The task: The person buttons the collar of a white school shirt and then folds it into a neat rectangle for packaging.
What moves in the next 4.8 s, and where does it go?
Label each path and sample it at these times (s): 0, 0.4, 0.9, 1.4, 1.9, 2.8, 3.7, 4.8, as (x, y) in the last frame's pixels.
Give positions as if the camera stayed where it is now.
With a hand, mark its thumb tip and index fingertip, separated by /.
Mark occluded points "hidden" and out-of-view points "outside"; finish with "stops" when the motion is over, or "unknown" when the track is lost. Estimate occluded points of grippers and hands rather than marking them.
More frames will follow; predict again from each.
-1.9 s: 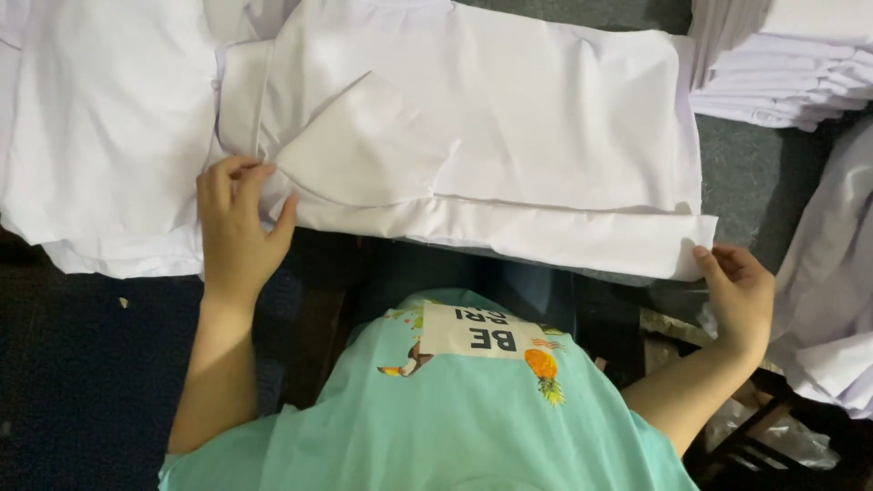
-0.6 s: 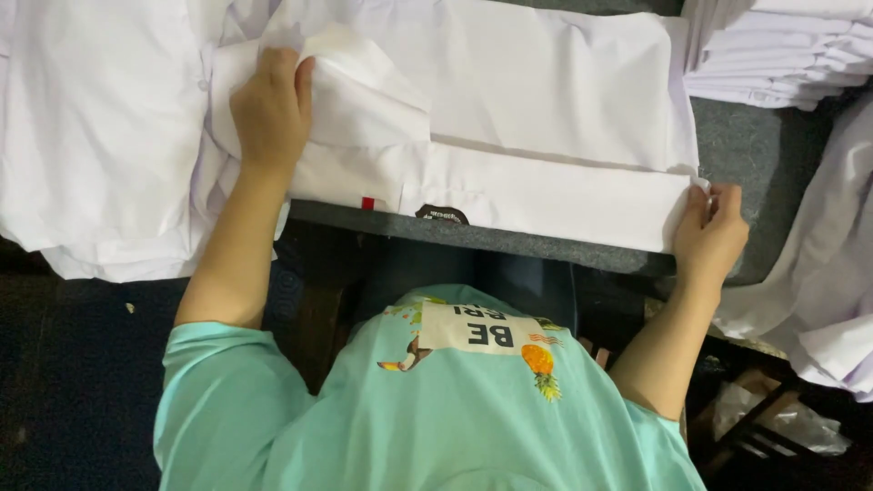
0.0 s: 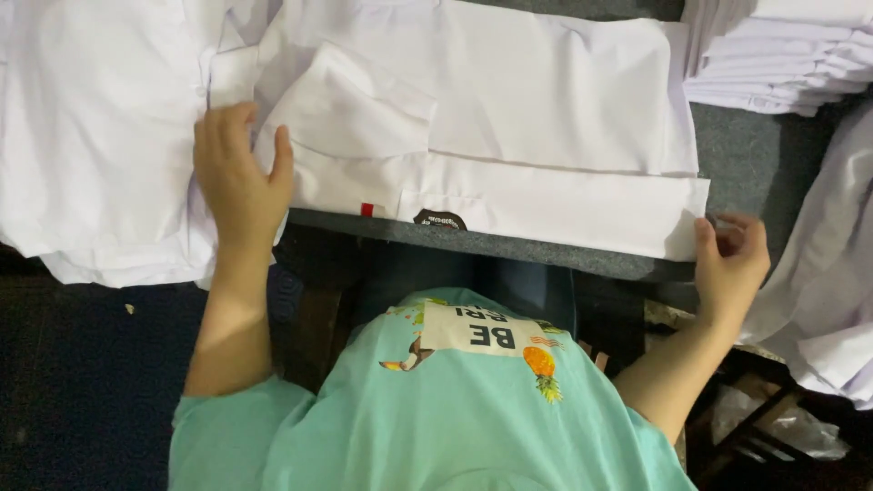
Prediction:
left hand: (278, 128)/(253, 112) (281, 197)/(247, 188) (271, 188)/(253, 188) (242, 170)/(227, 170) (239, 155)/(233, 167) (286, 172)/(271, 187) (264, 138)/(263, 152) (451, 241)/(450, 181)
right hand: (705, 223)/(720, 219) (694, 240)/(701, 239) (695, 236)/(696, 242) (705, 229)/(704, 246) (702, 232)/(703, 252) (700, 224)/(710, 239) (705, 211)/(706, 215) (463, 242)/(453, 206)

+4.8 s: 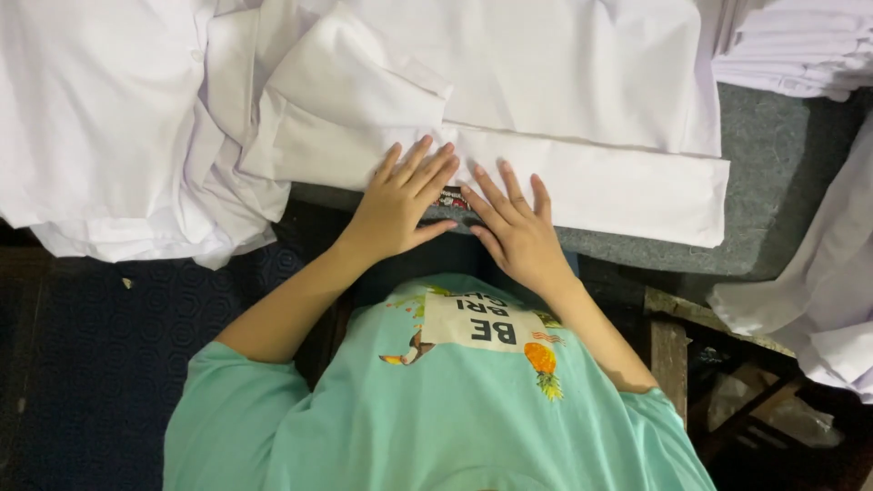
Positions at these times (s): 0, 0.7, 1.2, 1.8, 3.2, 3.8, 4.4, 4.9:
left hand: (458, 223)/(459, 161) (451, 220)/(458, 177) (425, 184)/(435, 142) (305, 113)/(240, 58) (294, 150)/(292, 170) (370, 148)/(365, 146) (276, 53)/(357, 106) (338, 94)/(333, 84)
right hand: (470, 225)/(461, 186) (507, 227)/(505, 185) (655, 206)/(699, 171) (726, 201)/(734, 202) (724, 113)/(726, 126) (419, 93)/(433, 82) (407, 92)/(390, 75) (438, 145)/(449, 125)

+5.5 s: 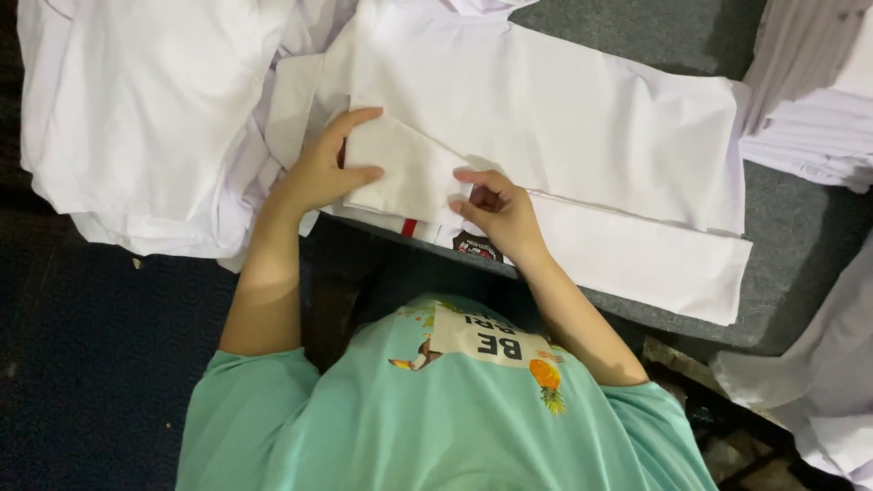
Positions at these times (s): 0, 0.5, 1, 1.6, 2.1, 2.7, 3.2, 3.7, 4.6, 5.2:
white school shirt with badge: (518, 161) (520, 160) (520, 157) (519, 187) (532, 199) (521, 191) (528, 193) (519, 214) (539, 180) (536, 180)
left hand: (379, 176)/(380, 112) (376, 191)/(349, 91) (335, 206)/(340, 223) (313, 203)/(315, 190) (338, 152)/(311, 128) outside outside (331, 158)/(339, 119) (338, 44)/(340, 20) (363, 86)/(352, 95)
right hand: (458, 207)/(462, 179) (458, 209)/(465, 166) (709, 262)/(762, 261) (713, 312)/(719, 322) (783, 255)/(791, 253) (719, 149)/(710, 136) (818, 165)/(817, 161) (783, 260)/(778, 269) (772, 235)/(789, 236) (730, 223)/(751, 235)

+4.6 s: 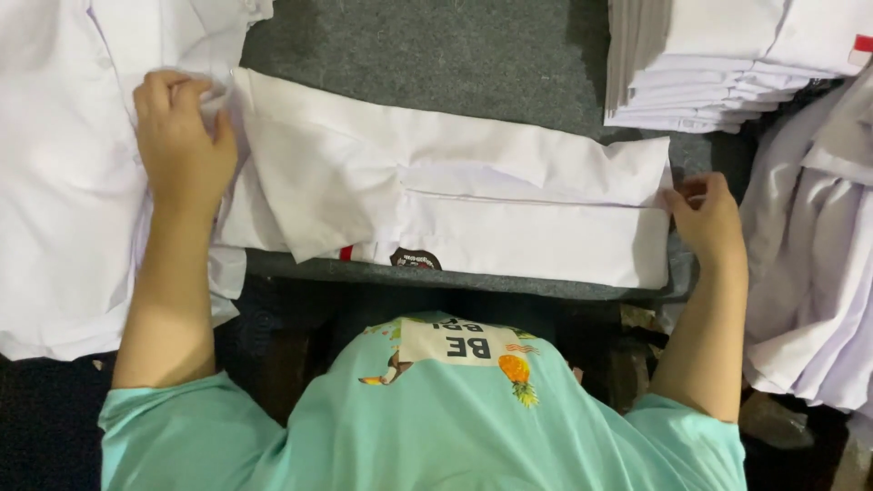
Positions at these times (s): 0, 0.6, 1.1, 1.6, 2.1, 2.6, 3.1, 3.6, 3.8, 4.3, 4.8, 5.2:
white school shirt with badge: (447, 191) (448, 191) (448, 199) (445, 197) (448, 192) (449, 192) (449, 191) (467, 202) (469, 201) (470, 202) (464, 203) (462, 201)
left hand: (216, 112)/(210, 91) (254, 144)/(247, 155) (243, 162)/(230, 158) (250, 72)/(254, 93) (252, 96)/(252, 80) (276, 126)/(248, 79) (224, 189)/(215, 222) (265, 234)/(258, 244) (211, 219)/(175, 206) (281, 95)/(261, 131) (271, 103)/(262, 111) (258, 119)/(243, 99)
right hand: (670, 190)/(686, 186) (632, 187)/(655, 194) (678, 198)/(678, 195) (664, 156)/(672, 174) (668, 151)/(667, 156) (654, 174)/(694, 142) (667, 223)/(677, 232) (677, 242)/(686, 255) (690, 230)/(706, 232) (685, 152)/(693, 175) (677, 152)/(685, 168) (677, 147)/(689, 148)

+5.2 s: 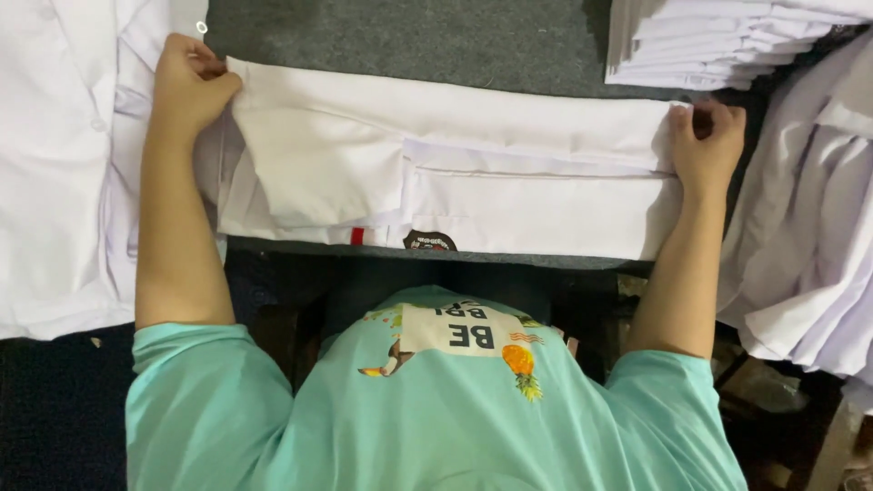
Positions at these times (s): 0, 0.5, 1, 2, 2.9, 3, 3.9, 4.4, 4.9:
left hand: (229, 79)/(211, 56) (238, 64)/(221, 43) (212, 73)/(204, 81) (244, 198)/(262, 171) (298, 217)/(305, 208) (294, 194)/(290, 209) (286, 127)/(277, 141) (275, 119)/(245, 107) (329, 160)/(309, 119)
right hand: (682, 106)/(695, 108) (696, 102)/(706, 97) (661, 90)/(675, 88) (405, 208)/(373, 196) (400, 216)/(378, 179) (389, 222)/(376, 176) (389, 138)/(396, 151) (399, 134)/(413, 125) (336, 188)/(329, 141)

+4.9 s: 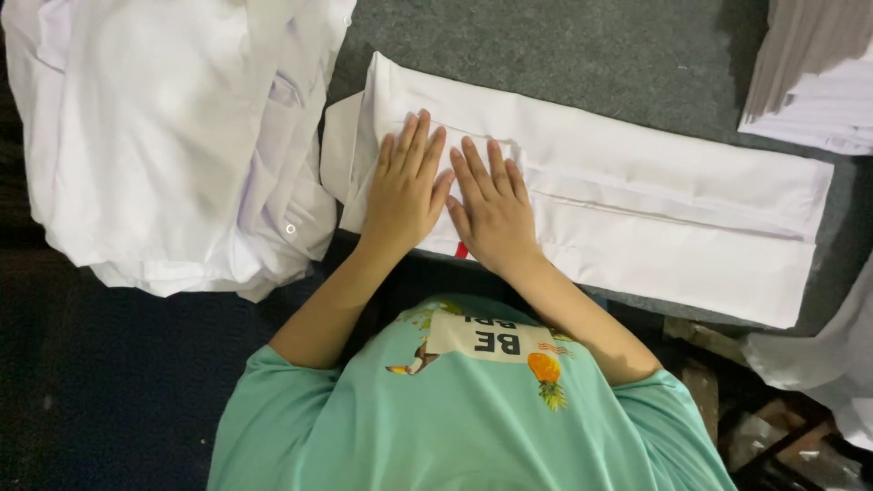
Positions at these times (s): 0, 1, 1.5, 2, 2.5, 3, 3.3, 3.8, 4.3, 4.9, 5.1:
white school shirt with badge: (580, 198) (587, 197) (587, 199) (584, 197) (584, 197) (577, 203) (571, 199) (576, 200) (567, 202) stops
left hand: (452, 171)/(443, 129) (381, 44)/(363, 78) (374, 53)/(366, 45) (436, 133)/(426, 91) (516, 227)/(520, 208) (360, 204)/(334, 198) (352, 204)/(344, 227) (341, 198)/(338, 212) (343, 199)/(340, 212) (608, 289)/(612, 266) (690, 343)/(731, 319)
right hand: (452, 199)/(455, 152) (459, 66)/(481, 83) (515, 75)/(515, 64) (758, 205)/(793, 178) (821, 273)/(815, 280) (789, 307)/(801, 310) (774, 311)/(788, 321) (800, 321)/(830, 332) (782, 328)/(801, 312) (791, 319)/(793, 335) (792, 327)/(794, 344)

